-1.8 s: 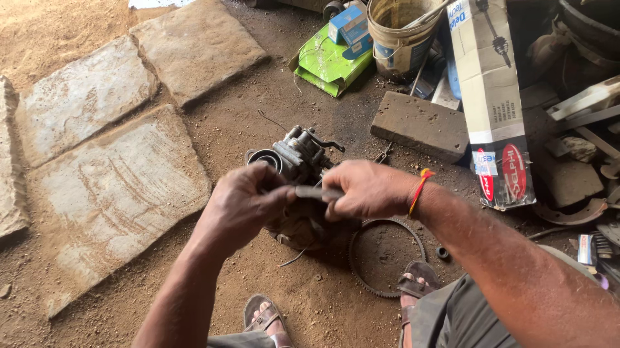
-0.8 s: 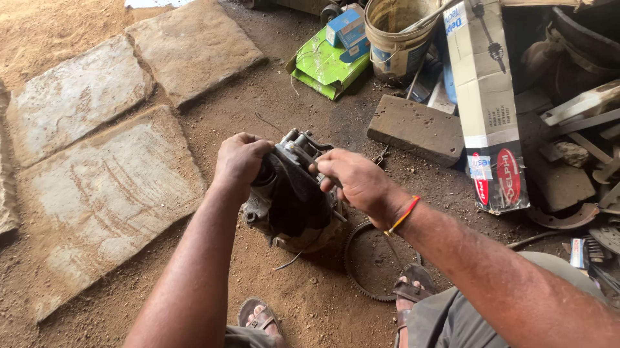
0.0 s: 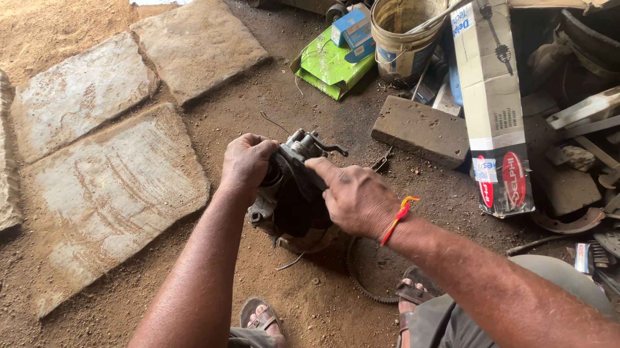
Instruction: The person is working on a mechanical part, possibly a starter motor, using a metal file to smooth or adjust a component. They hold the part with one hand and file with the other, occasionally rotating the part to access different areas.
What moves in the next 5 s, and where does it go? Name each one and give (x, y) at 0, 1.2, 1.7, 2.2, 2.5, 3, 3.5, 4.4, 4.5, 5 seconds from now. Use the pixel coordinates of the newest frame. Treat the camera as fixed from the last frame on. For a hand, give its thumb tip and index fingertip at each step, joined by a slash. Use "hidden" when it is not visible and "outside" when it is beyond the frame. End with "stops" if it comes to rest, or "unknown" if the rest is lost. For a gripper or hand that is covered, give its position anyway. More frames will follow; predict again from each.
long flat metal hacksaw blade: (308, 172) hidden hidden (277, 154) (280, 154) (284, 155) (295, 164) (299, 168) (298, 165) (374, 292)
dark rag: (295, 201) (291, 212) (292, 212) (295, 217) (294, 214) (289, 212) (292, 217) (292, 210) (290, 214) (293, 227)
left hand: (275, 144)/(273, 147) (260, 135)/(262, 138) (246, 130)/(246, 132) (255, 132)/(254, 135) (249, 127)/(249, 129) (252, 133)/(249, 137) (255, 139)/(246, 137) (284, 140)/(272, 150) (281, 142)/(265, 145) (294, 198)/(249, 183)
right hand: (327, 191)/(313, 159) (310, 183)/(285, 152) (321, 208)/(298, 166) (300, 174)/(282, 142) (329, 211)/(309, 173) (313, 181)/(289, 149) (321, 205)/(299, 164) (329, 208)/(307, 171) (326, 204)/(304, 165) (315, 231)/(307, 192)

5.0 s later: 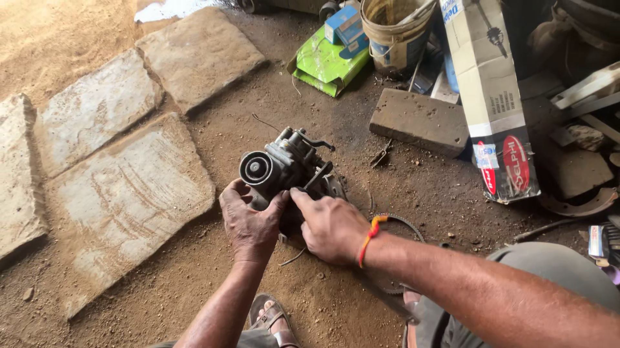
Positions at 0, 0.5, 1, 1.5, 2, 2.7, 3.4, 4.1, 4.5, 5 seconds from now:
long flat metal hacksaw blade: (366, 279) (355, 263) (369, 262) (384, 261) (400, 260) (393, 259) (382, 258) (370, 245) (348, 233) (346, 224)
dark rag: (288, 220) (281, 223) (251, 211) (260, 212) stops
left hand: (286, 192)/(244, 181) (272, 198)/(264, 196) (214, 164)/(206, 168) (249, 166)/(241, 169) stops
right hand: (307, 222)/(299, 186) (304, 229)/(289, 196) (326, 194)/(304, 159) (318, 194)/(300, 156) (324, 189)/(305, 159) (315, 194)/(295, 162) (312, 186)/(289, 157) (296, 189)/(285, 163) (279, 172)/(285, 159) (280, 166)/(285, 161)

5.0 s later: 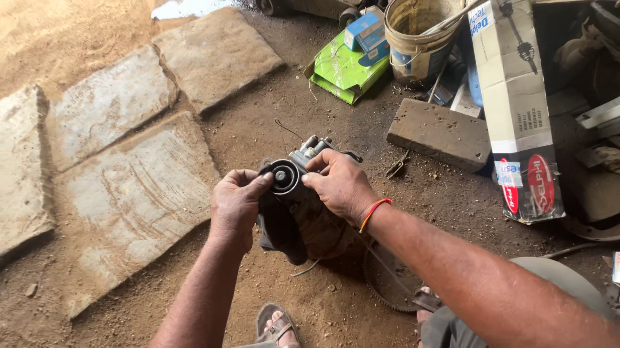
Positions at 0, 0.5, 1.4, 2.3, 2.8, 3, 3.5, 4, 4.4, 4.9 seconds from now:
long flat metal hacksaw blade: (368, 242) (403, 234) (327, 185) (328, 181) (382, 188) (378, 176) (326, 105) (313, 70) (304, 78) (306, 79)
dark rag: (281, 227) (278, 228) (278, 230) (279, 229) (278, 230) (278, 240) (333, 280) (255, 253) (262, 235) (265, 247)
left hand: (268, 174)/(261, 177) (268, 173)/(260, 178) (270, 176)/(262, 180) (271, 176)/(263, 179) (269, 173)/(260, 178) (290, 178)/(283, 181) (345, 214)/(347, 221) (295, 202)/(271, 166) (297, 200)/(282, 173) (298, 198)/(280, 168)
right hand: (302, 178)/(306, 172) (346, 177)/(340, 168) (341, 210)/(330, 185) (343, 204)/(333, 183) (353, 147)/(350, 126) (364, 125)/(361, 120) (331, 177)/(321, 172) (312, 122)/(304, 104) (311, 119)/(301, 105) (305, 121)/(298, 108)

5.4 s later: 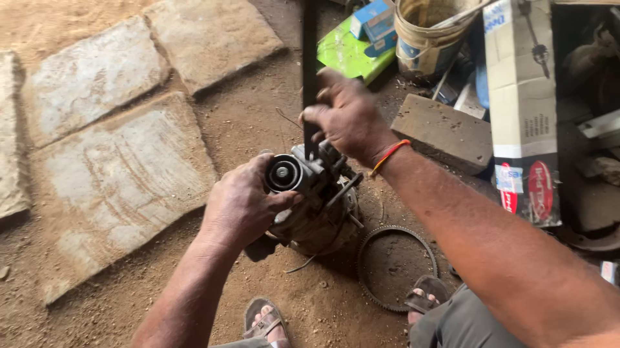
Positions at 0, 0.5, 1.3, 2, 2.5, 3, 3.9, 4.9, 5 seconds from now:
long flat metal hacksaw blade: (310, 63) (283, 66) (308, 61) (392, 202) (384, 196) (421, 198) (406, 188) (391, 186) (402, 190)
right hand: (311, 110)/(307, 95) (307, 131)/(300, 118) (307, 121)/(301, 111) (318, 183)/(315, 166) (315, 181)/(310, 160) (331, 189)/(323, 171) (323, 173)/(316, 157) (319, 168)/(308, 153) (323, 172)/(315, 158)

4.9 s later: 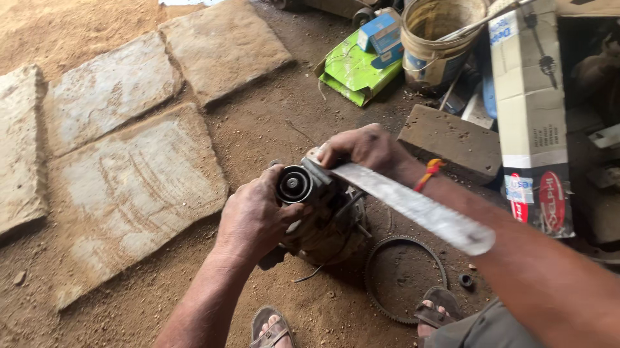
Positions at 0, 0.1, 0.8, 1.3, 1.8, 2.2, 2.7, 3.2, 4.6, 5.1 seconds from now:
long flat metal hacksaw blade: (402, 199) (413, 203) (396, 209) (409, 215) (401, 220) (396, 235) (423, 194) (401, 162) (385, 157) (393, 159)
right hand: (331, 180)/(320, 165) (335, 184)/(326, 171) (331, 181)/(327, 172) (332, 181)/(325, 171) (332, 180)/(328, 178) (326, 185)/(322, 184) (333, 178)/(332, 170) (337, 157)/(328, 158) (334, 149)/(329, 150) (334, 152)/(328, 147)

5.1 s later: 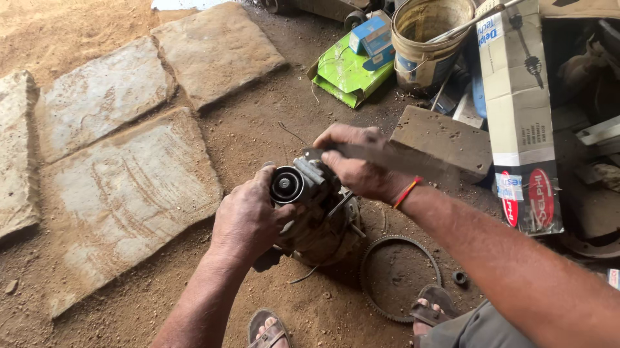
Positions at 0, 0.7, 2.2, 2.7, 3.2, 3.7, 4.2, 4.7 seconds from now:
long flat metal hacksaw blade: (383, 158) (387, 154) (431, 184) (440, 146) (420, 144) (363, 66) (389, 96) (390, 119)
right hand: (325, 152)/(319, 147) (327, 152)/(319, 147) (341, 171)/(343, 165) (341, 157)/(344, 157) (335, 157)/(341, 159) (322, 142)/(333, 147) (329, 131)/(341, 138) (319, 126)/(325, 133)

